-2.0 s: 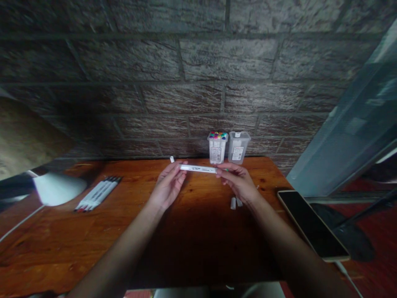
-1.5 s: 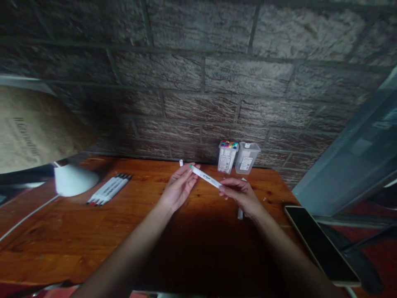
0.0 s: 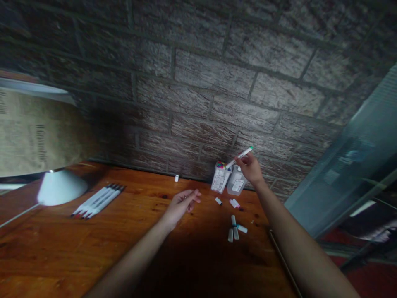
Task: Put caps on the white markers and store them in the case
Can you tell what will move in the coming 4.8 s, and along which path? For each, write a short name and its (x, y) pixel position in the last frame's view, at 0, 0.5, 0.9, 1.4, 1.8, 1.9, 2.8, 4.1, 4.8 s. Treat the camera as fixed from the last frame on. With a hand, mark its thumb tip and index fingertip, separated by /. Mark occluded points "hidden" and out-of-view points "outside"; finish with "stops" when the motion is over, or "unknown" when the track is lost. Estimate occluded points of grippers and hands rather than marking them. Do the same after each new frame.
white marker with green ends: (239, 156) (230, 162) hidden hidden hidden hidden hidden hidden hidden
clear plastic case, nearly empty: (237, 181) (237, 181) (237, 181) (237, 181) (237, 181) (237, 181) (239, 179) hidden (197, 185)
clear case full of colored markers: (220, 178) (220, 178) (220, 178) (220, 178) (220, 178) (220, 178) (220, 178) (223, 173) (260, 185)
left hand: (199, 191)/(201, 195) (198, 191)/(201, 194) (199, 191)/(201, 196) (200, 198)/(197, 204) (196, 200)/(194, 204) (196, 199)/(193, 203) (197, 200)/(195, 207) unknown
right hand: (235, 157)/(238, 157) (227, 165)/(230, 165) (229, 168)/(226, 166) (234, 195)/(231, 201) (241, 192)/(238, 201) (242, 193)/(240, 192) (233, 180)/(252, 170) (213, 175)/(232, 171) (252, 191)/(271, 186)

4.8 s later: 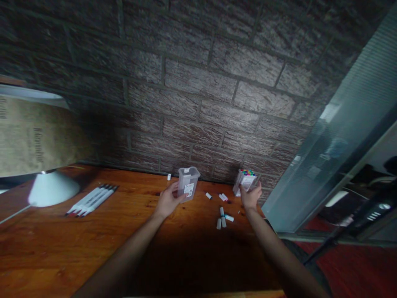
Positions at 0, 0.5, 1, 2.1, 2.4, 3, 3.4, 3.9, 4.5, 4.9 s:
clear plastic case, nearly empty: (188, 183) (197, 176) (218, 174) stops
white marker with teal tips: hidden hidden hidden hidden (195, 183) (208, 204) (211, 202) (210, 206) (201, 194) (198, 192)
left hand: (188, 194)/(184, 183) (190, 193)/(185, 179) (182, 189)/(183, 196) unknown
right hand: (238, 186)/(254, 181) (194, 178)/(204, 170) (212, 178)/(225, 172) (253, 217)/(252, 207) (217, 186)/(213, 187) (215, 193)/(213, 195) (215, 194)/(211, 197) (214, 194)/(211, 198) (225, 188)/(222, 192) (226, 209)/(229, 214)

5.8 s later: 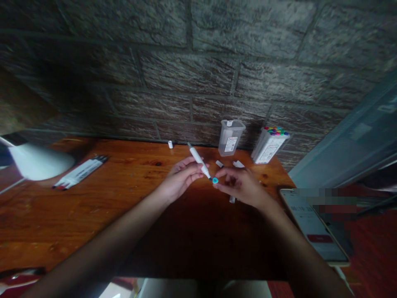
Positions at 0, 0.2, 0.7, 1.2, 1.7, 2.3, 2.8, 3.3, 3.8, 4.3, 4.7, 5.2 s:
white marker with teal tips: (199, 161) (200, 162) (215, 184) (213, 179) (201, 166) (202, 170) (202, 169) (200, 165) (204, 160) (206, 172) (207, 174) (211, 174)
white cap with teal end: (215, 180) (215, 179) (227, 161) (233, 157) (228, 163) (218, 171) (217, 170) (209, 175) (212, 172) (206, 182) (206, 186) (208, 187)
left hand: (204, 166)/(204, 160) (205, 168)/(206, 161) (217, 198)/(219, 192) (215, 187)/(217, 164) (205, 173)/(206, 166) (203, 174)/(210, 166) (203, 173)/(210, 166) (201, 170)/(207, 166) (203, 169)/(206, 159) (209, 175)/(208, 174) (210, 175)/(209, 173) (215, 181)/(214, 180)
right hand: (216, 185)/(215, 180) (217, 183)/(217, 178) (229, 166)/(228, 161) (231, 162)/(232, 154) (225, 165)/(228, 163) (222, 166)/(220, 170) (220, 167)/(219, 168) (208, 181)/(205, 177) (211, 177)/(209, 173) (204, 187)/(204, 184) (236, 172)/(235, 170) (233, 179)/(233, 178)

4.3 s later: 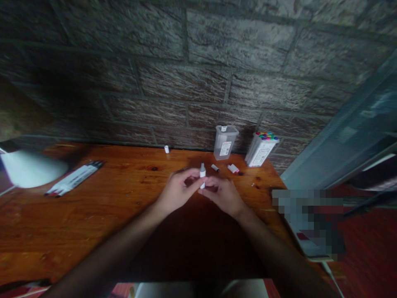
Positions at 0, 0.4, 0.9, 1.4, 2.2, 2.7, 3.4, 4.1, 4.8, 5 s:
white marker with teal tips: (202, 177) (203, 179) (207, 179) (211, 178) (213, 180) (217, 193) (217, 199) (206, 179) (208, 169) (207, 167)
white cap with teal end: (202, 186) (203, 191) (204, 191) (200, 189) (195, 185) (198, 196) (199, 200) (188, 181) (186, 170) (184, 166)
white cap with teal end: (232, 187) (232, 187) (229, 182) (238, 158) (238, 175) (241, 191) (238, 196) (227, 177) (234, 168) (234, 169)
left hand: (205, 180)/(204, 179) (206, 180)/(205, 178) (210, 186)/(210, 184) (210, 191)/(212, 190) (207, 185)/(211, 181) (214, 197)/(215, 200) (219, 204)/(221, 199) (205, 182)/(203, 180) (200, 173)/(199, 169) (198, 172)/(197, 165)
right hand: (200, 192)/(200, 188) (231, 177)/(230, 175) (228, 183)/(228, 182) (238, 161)/(239, 158) (232, 168)/(234, 175) (233, 161)/(237, 178) (229, 165)/(235, 182) (226, 166)/(224, 182) (222, 176)/(221, 165) (222, 176)/(220, 166)

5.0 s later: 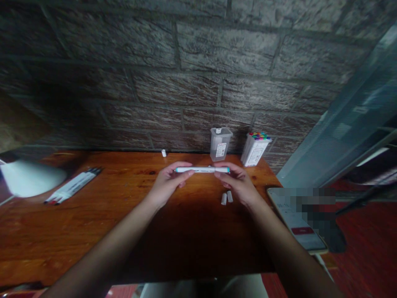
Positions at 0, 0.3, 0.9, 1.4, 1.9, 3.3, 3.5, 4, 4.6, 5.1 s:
white marker with teal tips: (202, 170) (202, 169) (201, 170) (193, 174) (211, 173) (228, 126) (218, 141) hidden hidden hidden
white cap with teal end: (180, 170) (179, 166) (177, 167) (175, 158) hidden hidden hidden hidden hidden hidden
white cap with teal end: (225, 170) (226, 171) (224, 173) (228, 168) (232, 163) (238, 112) (224, 130) hidden hidden hidden
white marker cap: (164, 153) (164, 153) (164, 153) (164, 153) (164, 153) (164, 153) (164, 153) (164, 153) (164, 153) (200, 168)
left hand: (194, 175)/(193, 168) (187, 166)/(188, 169) (182, 166)/(186, 170) (181, 166)/(186, 161) (199, 185)/(199, 180) (197, 177)/(199, 189) (196, 176)/(197, 189) (185, 170)/(186, 175) (170, 155)/(170, 157) (204, 171)/(207, 168)
right hand: (217, 177)/(215, 168) (218, 175)/(216, 166) (217, 176)/(216, 168) (204, 195)/(204, 188) (225, 167)/(224, 167) (231, 111)/(234, 113) (223, 128)/(226, 131) (234, 152)/(232, 152) (228, 159)/(222, 163) (210, 167)/(207, 166)

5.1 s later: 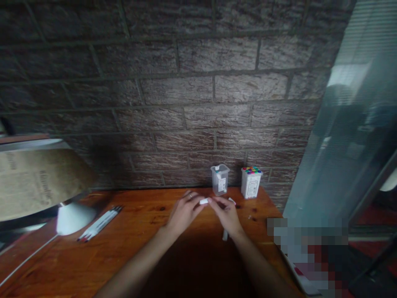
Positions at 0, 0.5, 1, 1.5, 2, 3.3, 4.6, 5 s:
white marker cap: (204, 201) (213, 197) (215, 200) (216, 200) (222, 192) (212, 206) (206, 226) (205, 225)
bunch of uncapped white markers: (99, 224) (99, 224) (103, 222) (168, 225) (197, 212) stops
white marker with dark tip: hidden hidden hidden hidden hidden (181, 203) (216, 204) (222, 203)
left hand: (205, 204)/(208, 201) (158, 204)/(154, 201) (109, 223)/(106, 216) (166, 232)/(172, 219) (196, 219)/(201, 208) (181, 206)/(183, 201) (203, 223)/(203, 214) (209, 231)/(207, 226)
right hand: (210, 200)/(208, 199) (218, 197)/(215, 197) (217, 200)/(216, 199) (217, 198)/(216, 197) (225, 191)/(225, 194) (207, 213)/(205, 212) (221, 192)/(219, 197) (223, 191)/(226, 190)

